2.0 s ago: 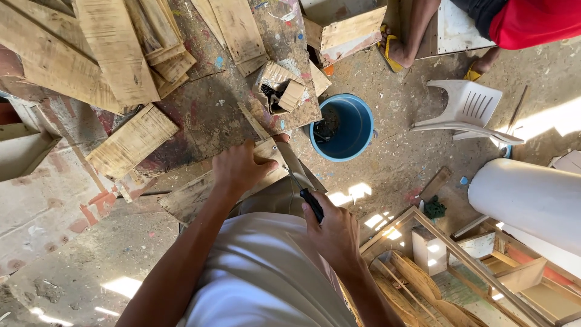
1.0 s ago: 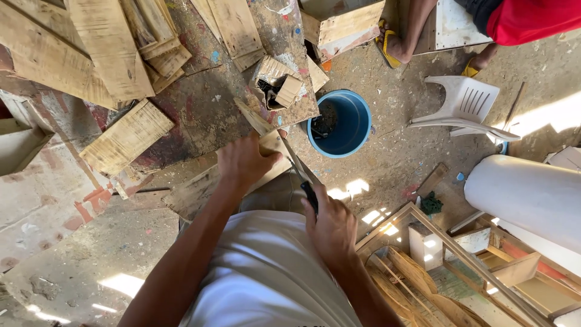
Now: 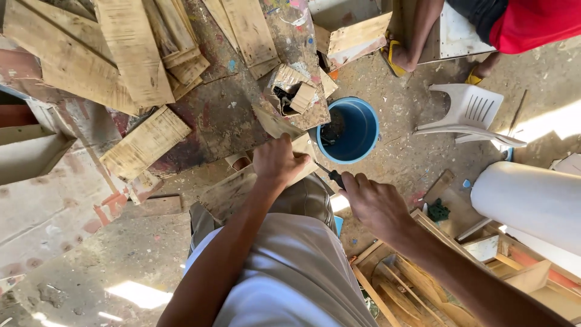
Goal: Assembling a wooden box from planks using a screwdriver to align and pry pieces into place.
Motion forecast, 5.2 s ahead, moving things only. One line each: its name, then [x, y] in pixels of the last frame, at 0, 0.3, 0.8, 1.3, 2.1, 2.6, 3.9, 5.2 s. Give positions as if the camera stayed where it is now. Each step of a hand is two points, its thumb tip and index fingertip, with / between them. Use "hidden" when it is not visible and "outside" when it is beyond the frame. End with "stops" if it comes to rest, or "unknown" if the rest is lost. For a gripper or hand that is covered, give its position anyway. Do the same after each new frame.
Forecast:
black-handled screwdriver: [333, 175] [336, 180] [337, 181] [340, 179] [333, 185] [333, 181] [311, 164] [312, 155]
L-shaped wooden plank assembly: [277, 159] [277, 158] [282, 162] [284, 163] [289, 165] [284, 153] [303, 156] [300, 158]
left hand: [305, 159]/[287, 152] [307, 158]/[289, 151] [310, 157]/[298, 153] [294, 112]/[289, 134] [290, 130]/[287, 139] [284, 124]/[280, 130] [276, 148]/[281, 159] [275, 147]/[283, 163]
right hand: [347, 186]/[350, 181] [346, 195]/[355, 187] [349, 193]/[354, 182] [344, 186]/[354, 187] [331, 190]/[340, 202] [333, 191]/[344, 201] [311, 171]/[324, 174] [313, 160]/[322, 155]

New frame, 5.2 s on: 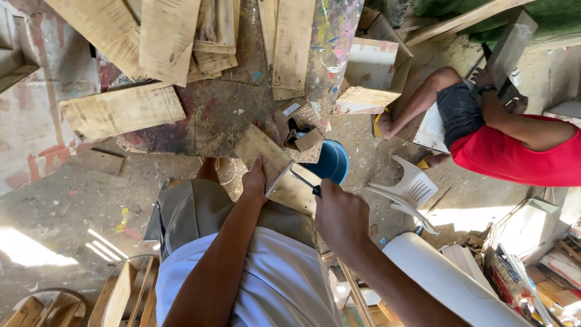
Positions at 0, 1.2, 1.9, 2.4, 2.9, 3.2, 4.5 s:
black-handled screwdriver: [317, 190] [305, 182] [307, 187] [306, 183] [308, 183] [313, 185] [303, 187]
left hand: [263, 153]/[260, 169] [261, 150]/[258, 167] [259, 147]/[257, 162] [260, 151]/[255, 168] [264, 147]/[258, 163] [263, 148]/[259, 163] [250, 147]/[248, 161]
right hand: [317, 196]/[326, 194] [313, 189]/[317, 188] [310, 184]/[317, 195] [314, 189]/[319, 188] [307, 190]/[318, 193] [308, 187]/[313, 195] [300, 187]/[309, 196]

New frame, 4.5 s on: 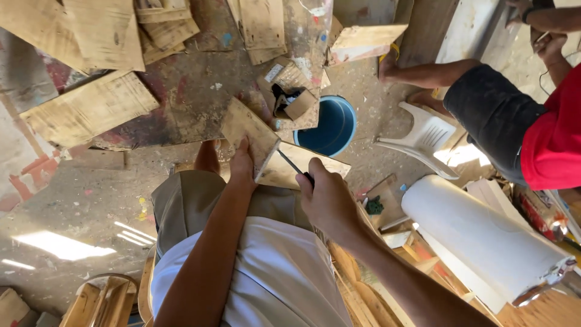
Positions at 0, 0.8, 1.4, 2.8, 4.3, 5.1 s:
black-handled screwdriver: [304, 176] [304, 184] [307, 184] [316, 177] [315, 179] [308, 188]
L-shaped wooden plank assembly: [274, 153] [285, 160] [283, 161] [277, 158] [284, 156] [281, 157]
left hand: [246, 132]/[248, 146] [247, 147]/[262, 148] stops
right hand: [300, 177]/[311, 185] [305, 191]/[313, 189] [311, 191]/[320, 194] [325, 184]/[328, 170] [315, 188]/[324, 197] [305, 200]/[310, 196]

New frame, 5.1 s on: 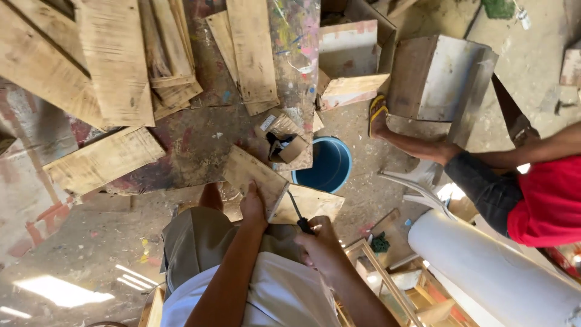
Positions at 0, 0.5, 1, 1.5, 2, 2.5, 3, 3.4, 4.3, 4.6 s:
black-handled screwdriver: [302, 223] [313, 213] [309, 209] [309, 213] [307, 217] [298, 209] [303, 213] [297, 222] [298, 209] [301, 212]
right hand: [300, 235]/[305, 230] [332, 229]/[321, 211] [331, 217]/[319, 204] [314, 224]/[321, 224] [314, 218]/[314, 227] [313, 225]/[312, 213] [303, 215]/[311, 223] [309, 214]/[303, 236] [303, 219]/[308, 217] [298, 213]/[307, 225]

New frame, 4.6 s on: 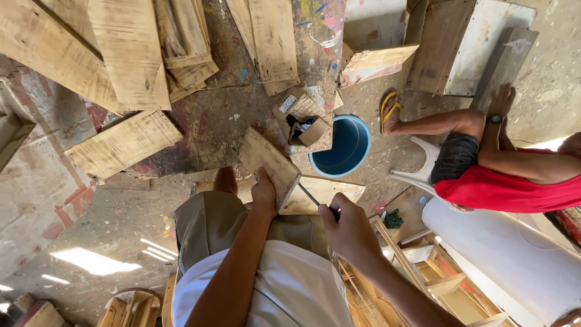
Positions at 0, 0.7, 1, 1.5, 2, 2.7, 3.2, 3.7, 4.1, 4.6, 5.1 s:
black-handled screwdriver: [324, 209] [319, 207] [316, 205] [323, 207] [323, 218] [323, 203] [322, 215] [325, 206] [317, 194] [320, 204] [308, 212]
right hand: [321, 210]/[330, 222] [330, 221]/[332, 215] [331, 220]/[330, 212] [320, 208]/[329, 217] [321, 216]/[329, 220] [327, 211]/[334, 211] [324, 207]/[324, 223] [338, 218]/[339, 215] [329, 203]/[334, 199] [318, 205]/[327, 219] [314, 203]/[310, 217]

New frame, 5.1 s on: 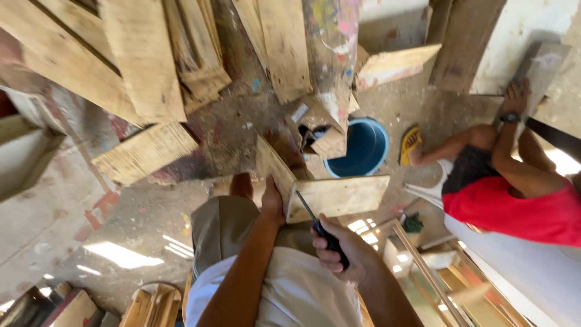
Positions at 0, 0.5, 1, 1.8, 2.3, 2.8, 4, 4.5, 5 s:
black-handled screwdriver: [318, 224] [313, 214] [303, 213] [304, 227] [313, 214] [320, 209] [327, 224] [323, 224] [348, 208]
L-shaped wooden plank assembly: [301, 191] [305, 191] [308, 188] [310, 192] [314, 183] [310, 185] [314, 187] [313, 187] [306, 172]
left hand: [266, 179]/[280, 184] [266, 178]/[282, 181] [270, 180]/[286, 182] [271, 175]/[285, 182] [274, 177]/[288, 178] [274, 172]/[289, 183] [275, 174]/[289, 183] [275, 185]/[282, 185] [288, 180]/[284, 181]
right hand: [324, 215]/[320, 230] [334, 231]/[330, 217] [324, 235]/[318, 220] [304, 214]/[309, 232] [314, 225]/[320, 221] [333, 214]/[333, 202] [324, 212]/[327, 235] [321, 237]/[328, 223] [354, 225]/[357, 207]

